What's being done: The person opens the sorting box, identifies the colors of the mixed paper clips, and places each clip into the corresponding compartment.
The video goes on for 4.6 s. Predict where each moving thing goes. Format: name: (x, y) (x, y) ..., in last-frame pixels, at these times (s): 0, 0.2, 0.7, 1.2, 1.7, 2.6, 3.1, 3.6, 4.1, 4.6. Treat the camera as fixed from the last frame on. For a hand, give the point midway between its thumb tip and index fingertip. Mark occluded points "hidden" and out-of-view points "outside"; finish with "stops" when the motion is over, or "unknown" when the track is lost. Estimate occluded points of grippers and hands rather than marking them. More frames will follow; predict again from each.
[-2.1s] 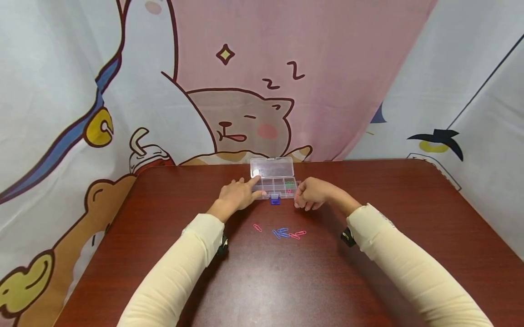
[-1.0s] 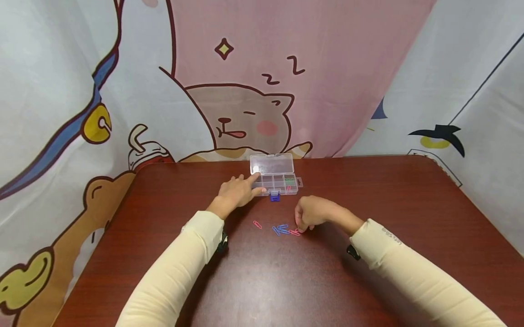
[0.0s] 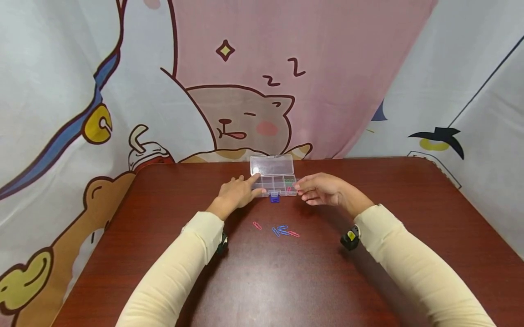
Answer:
blue paper clip: (282, 227) (282, 227) (282, 227) (282, 227) (282, 227) (282, 227) (282, 228) (282, 227) (281, 227) (281, 202)
right hand: (301, 189) (301, 184) (299, 177) (301, 179) (300, 186) (290, 222) (288, 227) (291, 228) (291, 227) (290, 205)

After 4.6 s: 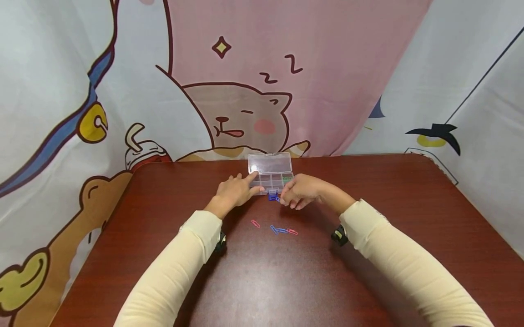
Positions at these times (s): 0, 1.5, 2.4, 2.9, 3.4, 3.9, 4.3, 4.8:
blue paper clip: (273, 229) (273, 229) (273, 230) (271, 213) (280, 181) hidden hidden hidden
right hand: (288, 203) (286, 195) (278, 231) (278, 211) (286, 179) stops

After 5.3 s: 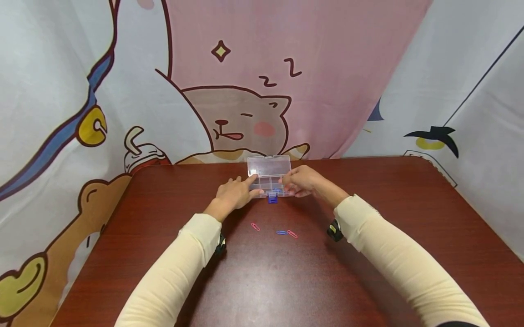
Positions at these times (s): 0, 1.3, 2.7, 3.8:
blue paper clip: (282, 233) (282, 233) (283, 230) (283, 184)
right hand: (286, 184) (285, 220) (287, 228) (287, 181)

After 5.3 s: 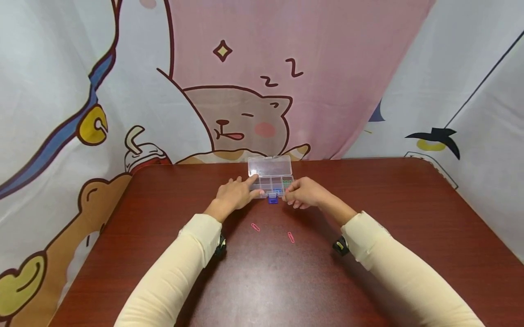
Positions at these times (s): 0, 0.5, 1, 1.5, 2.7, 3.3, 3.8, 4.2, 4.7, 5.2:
pink paper clip: (291, 237) (291, 237) (291, 238) (292, 239) (290, 237) (288, 202) (289, 189) (290, 189) (290, 189) hidden
right hand: (291, 199) (298, 223) (297, 233) (295, 237) (294, 236) (293, 200) (296, 184) stops

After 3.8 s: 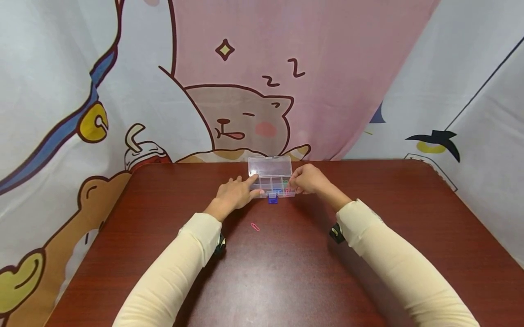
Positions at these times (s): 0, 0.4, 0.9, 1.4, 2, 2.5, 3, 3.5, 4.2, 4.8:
pink paper clip: (255, 227) (255, 227) (255, 227) (255, 227) (255, 227) (255, 227) (254, 227) (253, 227) (255, 226) (263, 215)
right hand: (296, 185) (297, 186) (297, 187) (294, 187) (276, 202) (263, 221) (259, 229) (260, 229) (263, 229) (271, 217)

